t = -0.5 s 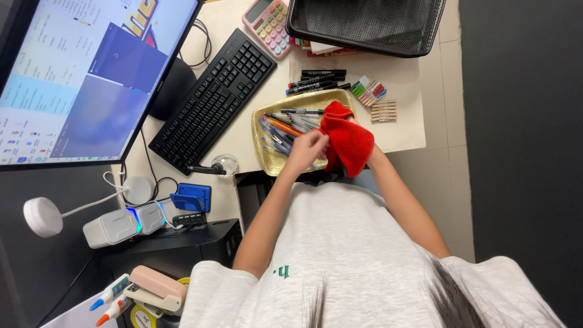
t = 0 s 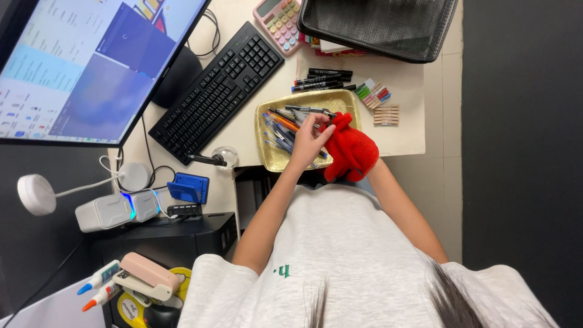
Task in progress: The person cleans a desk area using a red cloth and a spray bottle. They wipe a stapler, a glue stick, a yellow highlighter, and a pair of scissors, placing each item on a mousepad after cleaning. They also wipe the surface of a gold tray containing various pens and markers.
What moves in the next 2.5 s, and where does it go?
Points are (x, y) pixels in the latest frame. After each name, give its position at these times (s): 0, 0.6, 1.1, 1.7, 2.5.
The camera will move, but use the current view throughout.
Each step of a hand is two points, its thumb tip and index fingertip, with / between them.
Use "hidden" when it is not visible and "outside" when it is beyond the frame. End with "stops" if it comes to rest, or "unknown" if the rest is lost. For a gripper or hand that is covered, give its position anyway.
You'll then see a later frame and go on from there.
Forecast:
red cloth: (351, 149) (270, 173) (197, 265) (190, 255) (339, 180)
black pen: (311, 110) (207, 153) (159, 274) (149, 284) (131, 301)
left hand: (332, 127)/(327, 121) (226, 154)/(230, 148) (152, 269)/(144, 271) (118, 297)/(104, 303) (300, 150)/(298, 152)
right hand: (325, 151)/(321, 131) (254, 198)/(227, 177) (199, 273)/(175, 274) (189, 263)/(176, 262) (317, 187)/(310, 165)

